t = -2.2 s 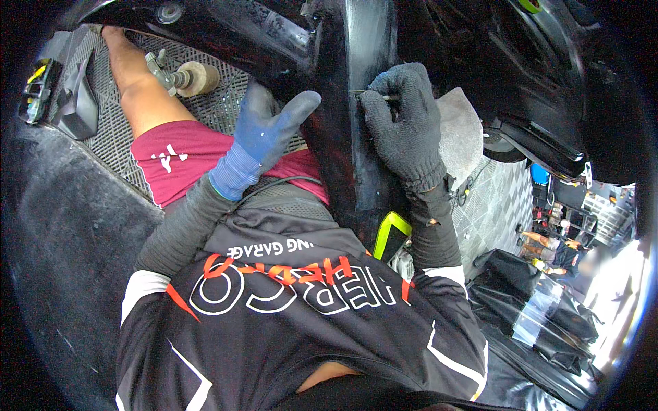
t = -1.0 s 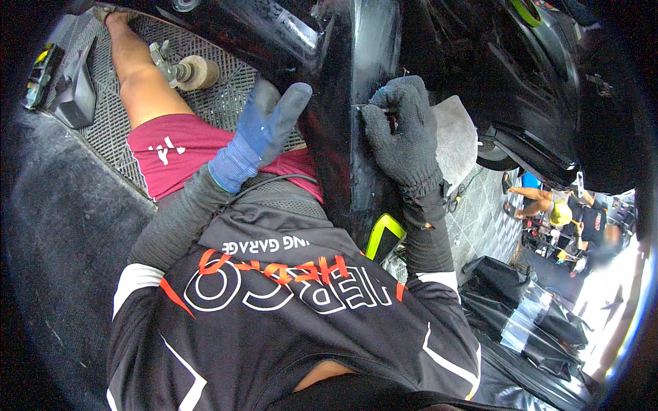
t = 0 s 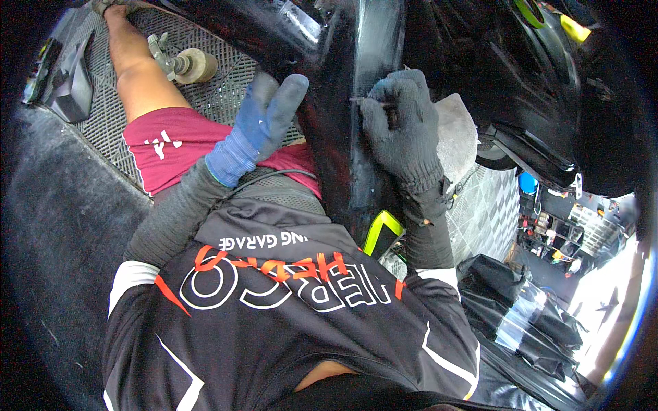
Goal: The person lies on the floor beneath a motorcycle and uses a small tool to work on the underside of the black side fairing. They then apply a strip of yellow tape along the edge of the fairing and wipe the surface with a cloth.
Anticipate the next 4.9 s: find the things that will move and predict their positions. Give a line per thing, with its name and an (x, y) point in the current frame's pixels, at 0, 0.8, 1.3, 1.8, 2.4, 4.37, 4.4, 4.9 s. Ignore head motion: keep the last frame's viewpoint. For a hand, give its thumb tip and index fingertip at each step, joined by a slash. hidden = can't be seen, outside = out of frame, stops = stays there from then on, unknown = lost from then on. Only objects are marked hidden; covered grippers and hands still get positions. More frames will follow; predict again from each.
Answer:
black fairing panel with neon yellow stripe: (347, 75) (347, 74) (345, 80) (332, 83) (344, 78) (347, 79) stops
small metal scraper blade: (367, 100) (369, 99) (366, 113) (363, 95) (364, 111) (364, 101) (362, 108) (363, 122)
left hand: (303, 90)/(294, 77) (301, 83)/(298, 69) (293, 86)/(289, 78) (290, 95)/(281, 100) (297, 90)/(296, 71) (304, 89)/(304, 66) stops
right hand: (368, 102)/(380, 96) (371, 101)/(382, 96) (368, 115)/(380, 108) (362, 97)/(375, 90) (357, 119)/(371, 111) (360, 109)/(374, 101) (360, 111)/(374, 102) (361, 123)/(371, 112)

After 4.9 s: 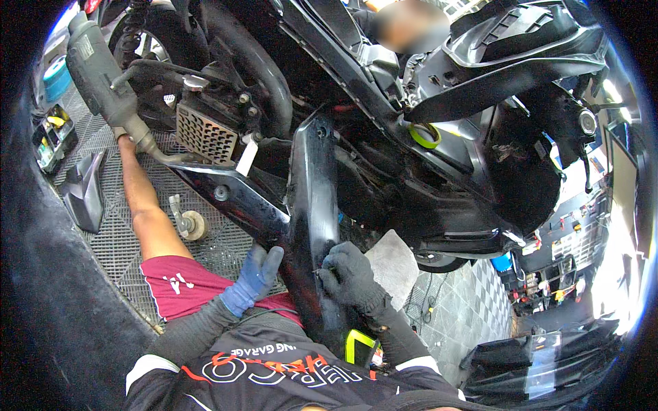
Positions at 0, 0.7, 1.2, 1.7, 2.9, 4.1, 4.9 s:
left hand: (278, 252)/(279, 236) (279, 253)/(278, 242) (279, 251)/(282, 239) (278, 251)/(278, 242) (277, 255)/(272, 250) (278, 248)/(276, 252) (274, 263)/(277, 244)

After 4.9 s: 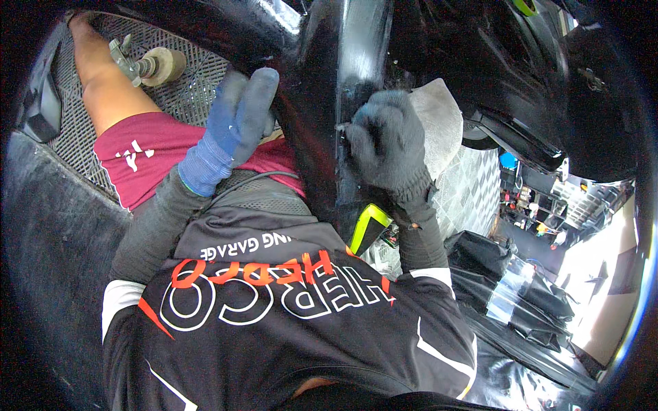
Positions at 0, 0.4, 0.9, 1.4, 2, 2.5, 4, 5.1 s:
small metal scraper blade: (344, 126) (345, 139) (345, 142) (345, 145) (347, 136) (346, 150) (344, 158) (343, 146)
left hand: (268, 98)/(275, 70) (273, 87)/(266, 84) (262, 95)/(271, 59) (263, 100)/(274, 66) (269, 96)/(267, 82) (273, 94)/(272, 75) (269, 77)/(267, 81) (263, 88)/(256, 75)
right hand: (354, 126)/(361, 116) (348, 143)/(357, 127) (350, 147)/(357, 133) (350, 147)/(358, 136) (351, 135)/(361, 123) (354, 144)/(363, 137) (352, 157)/(358, 146) (348, 155)/(355, 140)

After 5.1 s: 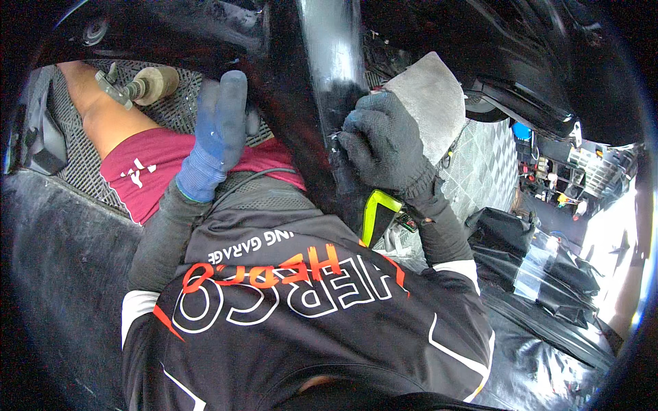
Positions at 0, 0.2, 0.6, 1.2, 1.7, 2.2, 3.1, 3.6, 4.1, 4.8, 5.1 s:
small metal scraper blade: (337, 135) (337, 139) (336, 134) (344, 138) (339, 132) (339, 131) (341, 152) (337, 149) (336, 143) (343, 158) (339, 164)
left hand: (249, 90)/(240, 78) (245, 103)/(243, 87) (242, 108)/(239, 86) (247, 87)/(244, 78) (245, 84)/(237, 78) (245, 91)/(236, 76) (249, 92)/(240, 78) (244, 102)/(240, 72) stops
right hand: (344, 143)/(347, 127) (344, 144)/(348, 128) (342, 141)/(346, 126) (351, 140)/(355, 124) (345, 138)/(350, 119) (346, 136)/(351, 122) (348, 153)/(352, 140) (345, 155)/(349, 141) (344, 147)/(349, 130) (357, 158)/(357, 147) (353, 160)/(352, 146)

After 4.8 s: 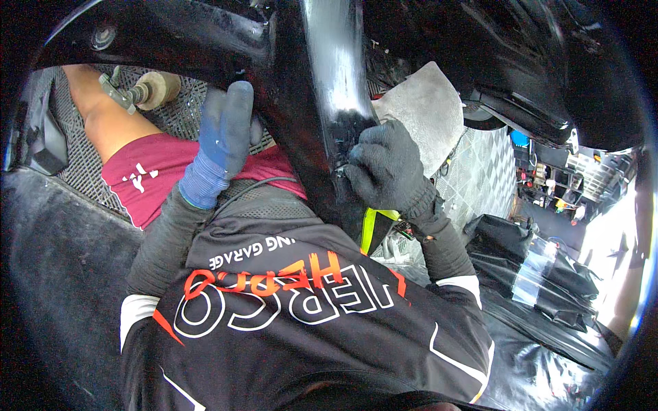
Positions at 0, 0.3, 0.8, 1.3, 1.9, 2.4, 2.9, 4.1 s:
small metal scraper blade: (342, 167) (339, 173) (338, 172) (336, 171) (342, 166) (340, 164) (333, 85) (340, 107)
left hand: (249, 103)/(249, 84) (247, 107)/(246, 85) (248, 100)/(245, 89) (253, 98)/(242, 91) (241, 90)/(239, 94) (252, 101)/(244, 88) (256, 96)/(248, 87) (273, 109)/(262, 83)
right hand: (356, 167)/(356, 157) (352, 169)/(351, 156) (351, 169)/(353, 156) (346, 168)/(351, 153) (351, 168)/(355, 154) (350, 161)/(353, 147) (334, 96)/(344, 79) (346, 110)/(352, 95)

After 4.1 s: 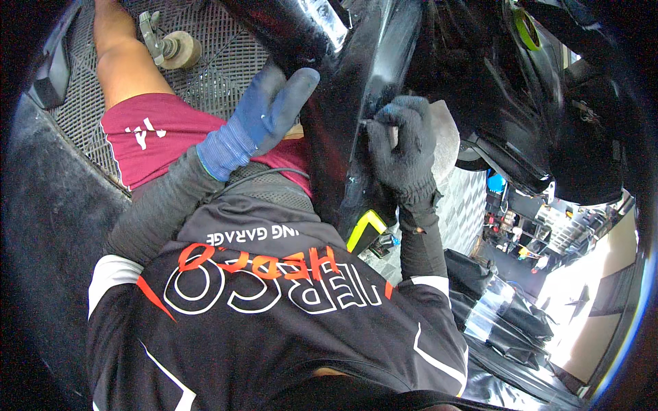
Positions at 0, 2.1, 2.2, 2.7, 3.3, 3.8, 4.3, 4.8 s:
black fairing panel with neon yellow stripe: (358, 90) (355, 92) (354, 94) (310, 88) (360, 111) (445, 139) (334, 105) (326, 111)
small metal scraper blade: (368, 121) (361, 147) (362, 143) (418, 140) (413, 144) (432, 116) (462, 142) (470, 163)
left hand: (305, 105)/(303, 78) (303, 95)/(300, 78) (296, 100)/(297, 78) (255, 75)/(256, 87) (319, 278)/(362, 199) (428, 183)/(448, 148) (407, 175)/(376, 135) (386, 189)/(365, 155)
right hand: (372, 125)/(382, 114) (367, 149)/(376, 134) (367, 147)/(377, 134) (423, 147)/(423, 141) (404, 136)/(408, 141) (431, 113)/(418, 106) (457, 129)/(445, 124) (474, 152)/(457, 147)

